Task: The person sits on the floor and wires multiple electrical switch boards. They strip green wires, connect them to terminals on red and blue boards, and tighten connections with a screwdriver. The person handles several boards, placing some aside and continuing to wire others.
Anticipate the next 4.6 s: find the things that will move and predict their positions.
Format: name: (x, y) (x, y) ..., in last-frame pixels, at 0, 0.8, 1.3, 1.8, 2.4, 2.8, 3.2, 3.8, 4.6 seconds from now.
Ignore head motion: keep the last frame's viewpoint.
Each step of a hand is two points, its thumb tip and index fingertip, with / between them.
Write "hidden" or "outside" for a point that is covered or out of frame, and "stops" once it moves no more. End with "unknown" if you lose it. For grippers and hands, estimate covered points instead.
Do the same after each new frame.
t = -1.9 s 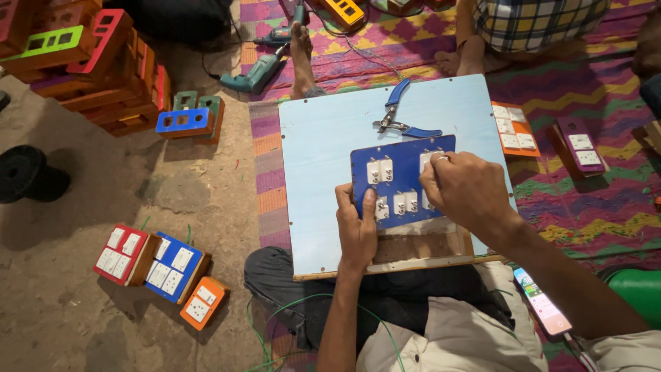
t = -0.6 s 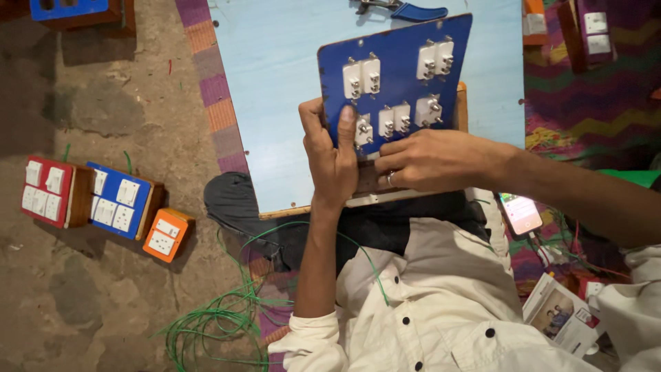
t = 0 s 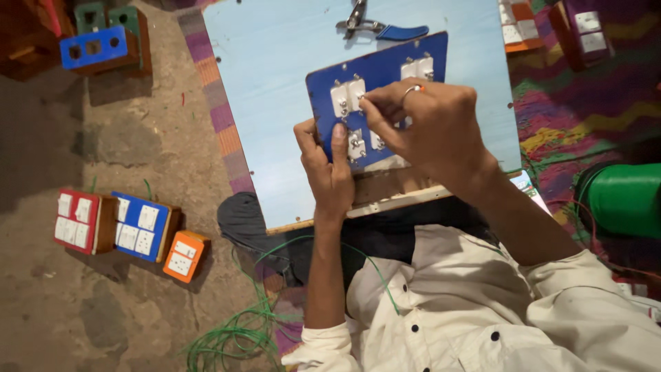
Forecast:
blue switch panel with white switches: (374, 103) (371, 98) (379, 113) (381, 112) (373, 121) (368, 135) (372, 138) (377, 144) (374, 136)
long green wire: (268, 253) (268, 253) (268, 253) (268, 253) (268, 253) (268, 253) (268, 253) (268, 253) (281, 224)
left hand: (337, 126)/(329, 123) (339, 120)/(332, 118) (335, 127)/(328, 127) (335, 130)/(325, 130) (328, 137)/(313, 128) (330, 145)/(302, 123) (331, 149)/(309, 119) (330, 159)/(308, 130) (360, 265)/(373, 253)
right hand: (366, 103)/(371, 99) (353, 82)/(387, 99) (427, 181)/(410, 167) (436, 165)/(439, 146) (447, 120)/(449, 112) (434, 130)/(439, 122) (440, 138)/(444, 111) (458, 71)/outside (486, 123)/(466, 133)

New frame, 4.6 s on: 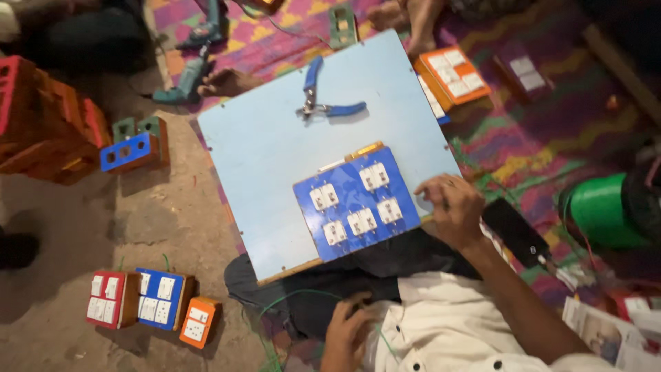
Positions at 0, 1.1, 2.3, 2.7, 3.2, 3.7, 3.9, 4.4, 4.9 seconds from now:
blue-handled wire stripper: (319, 102) (365, 113) (401, 244) (394, 253) (314, 168) (283, 172) stops
long green wire: (284, 299) (311, 358) (313, 311) (308, 329) (305, 357) (312, 351) (316, 344) (327, 324) (331, 307)
left hand: (364, 331)/(373, 316) (351, 267)/(356, 255) (383, 245)/(375, 233) (373, 246)/(347, 268) (334, 227)/(335, 220) (377, 229)/(374, 220) (383, 234)/(375, 222) (409, 242)/(407, 226) (440, 252)/(448, 229)
right hand: (436, 183)/(425, 193) (377, 116)/(367, 111) (412, 247)/(418, 227) (406, 278)/(390, 241) (339, 177)/(328, 134) (391, 195)/(401, 206) (407, 188)/(423, 197) (438, 182)/(441, 188) (518, 141)/(525, 139)

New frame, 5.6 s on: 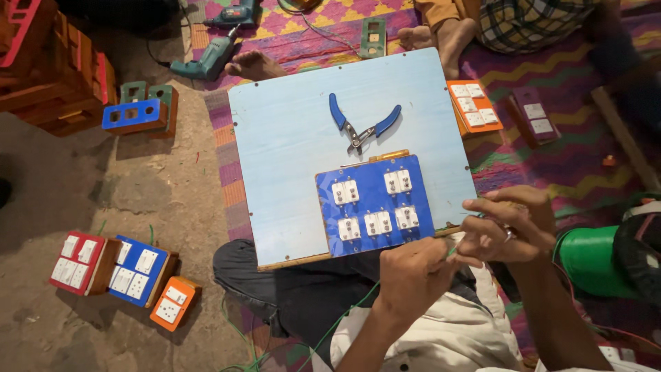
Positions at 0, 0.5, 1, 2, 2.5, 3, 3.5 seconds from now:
yellow-handled screwdriver: (378, 158) (378, 158) (378, 158) (437, 130) (432, 144) stops
long green wire: (349, 311) (332, 314) (326, 316) (309, 268) (315, 265) stops
left hand: (465, 253)/(436, 264) (415, 237)/(413, 250) (402, 245)/(405, 234) (370, 216)/(371, 190) (375, 208)/(378, 183) stops
right hand: (470, 217)/(473, 218) (447, 224)/(441, 205) (437, 232)/(436, 224) (427, 125)/(415, 119) (435, 145)/(432, 139) (429, 147)/(426, 142) (426, 153)/(425, 155)

